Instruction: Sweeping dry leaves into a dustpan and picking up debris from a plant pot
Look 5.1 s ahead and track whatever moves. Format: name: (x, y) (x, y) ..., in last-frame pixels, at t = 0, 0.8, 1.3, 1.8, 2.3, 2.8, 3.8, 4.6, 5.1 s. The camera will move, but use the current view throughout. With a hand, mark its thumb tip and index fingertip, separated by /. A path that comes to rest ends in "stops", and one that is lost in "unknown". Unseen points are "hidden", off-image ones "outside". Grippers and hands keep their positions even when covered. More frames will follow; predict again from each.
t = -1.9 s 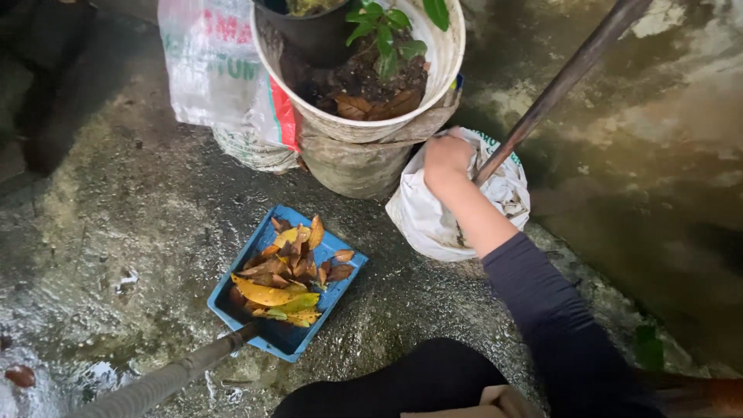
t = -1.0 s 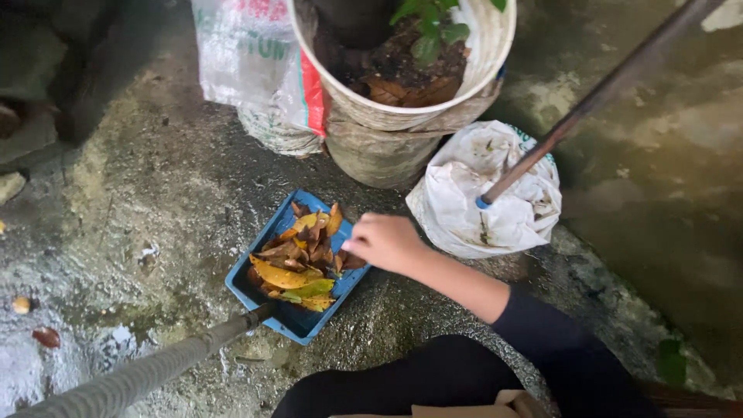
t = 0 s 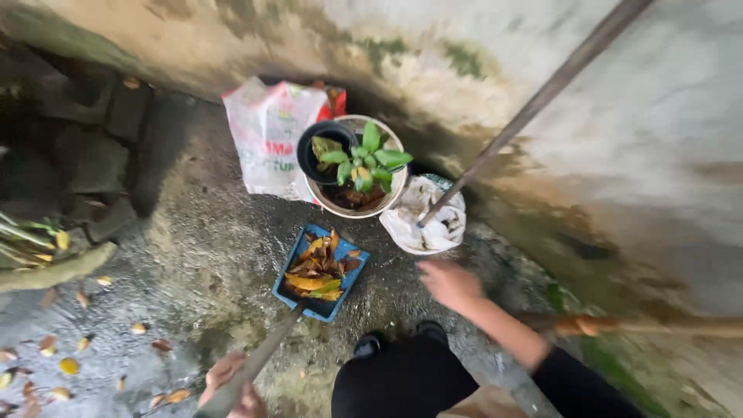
blue long-handled dustpan: (318, 281) (298, 277) (282, 267) (282, 261) (289, 258) (289, 259) (287, 260) (271, 263) (263, 262)
left hand: (252, 383)/(236, 372) (238, 377)/(237, 383) (236, 386)/(235, 396) (243, 373)/(240, 385) (240, 381)/(238, 393) (239, 384)/(238, 394) (241, 382)/(239, 394) (236, 390)/(236, 399) (237, 385)/(236, 392)
right hand: (425, 280)/(420, 267) (402, 232)/(406, 240) (352, 184)/(370, 176) (362, 173)/(385, 172) (321, 253)/(321, 256) (386, 173)/(384, 174) (369, 168)/(376, 166) (337, 163)/(329, 155) (371, 153)/(373, 146)

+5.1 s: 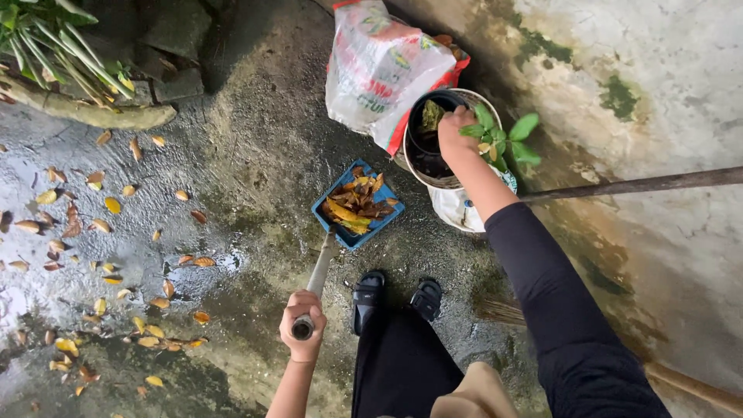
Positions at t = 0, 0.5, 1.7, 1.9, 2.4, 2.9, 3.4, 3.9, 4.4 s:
blue long-handled dustpan: (353, 215) (352, 216) (355, 215) (356, 211) (361, 207) (365, 206) (363, 207) (363, 210) (374, 246)
left hand: (314, 307)/(310, 310) (311, 308)/(307, 313) (298, 316)/(295, 319) (298, 316)/(295, 319) (296, 315)/(293, 319) (300, 315)/(296, 321) (302, 317)/(297, 320) (292, 320)/(288, 324) (295, 310)/(289, 309)
right hand: (454, 128)/(457, 121) (451, 144)/(441, 136) (427, 158)/(427, 153) (437, 158)/(428, 155) (436, 163)/(424, 153) (426, 158)/(425, 160) (380, 214)/(376, 206) (399, 223)/(399, 214) (693, 410)/(677, 407)

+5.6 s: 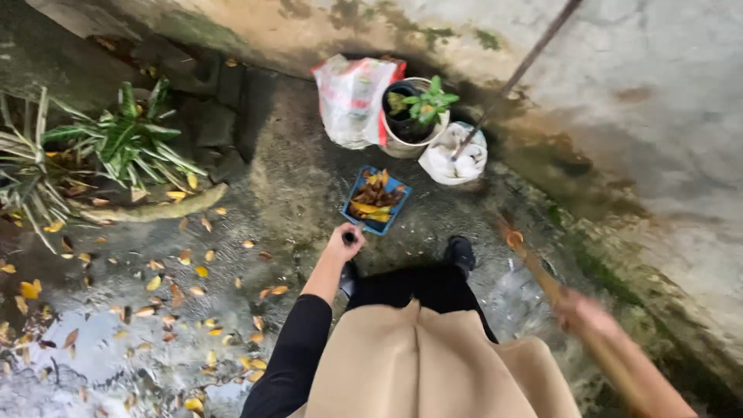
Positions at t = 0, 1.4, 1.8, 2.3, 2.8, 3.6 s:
blue long-handled dustpan: (373, 207) (315, 191) stops
stick broom with wooden handle: (560, 300) (456, 270) (444, 273) (451, 278) (445, 257) (437, 236)
left hand: (356, 223)/(353, 226) (303, 203)/(297, 206) (306, 199)/(299, 203) (308, 197)/(301, 203) stops
right hand: (552, 304)/(557, 304) (421, 268)/(417, 256) (402, 264)/(403, 259) (400, 260)/(398, 243) (392, 234)/(392, 215) (388, 229)/(389, 221)

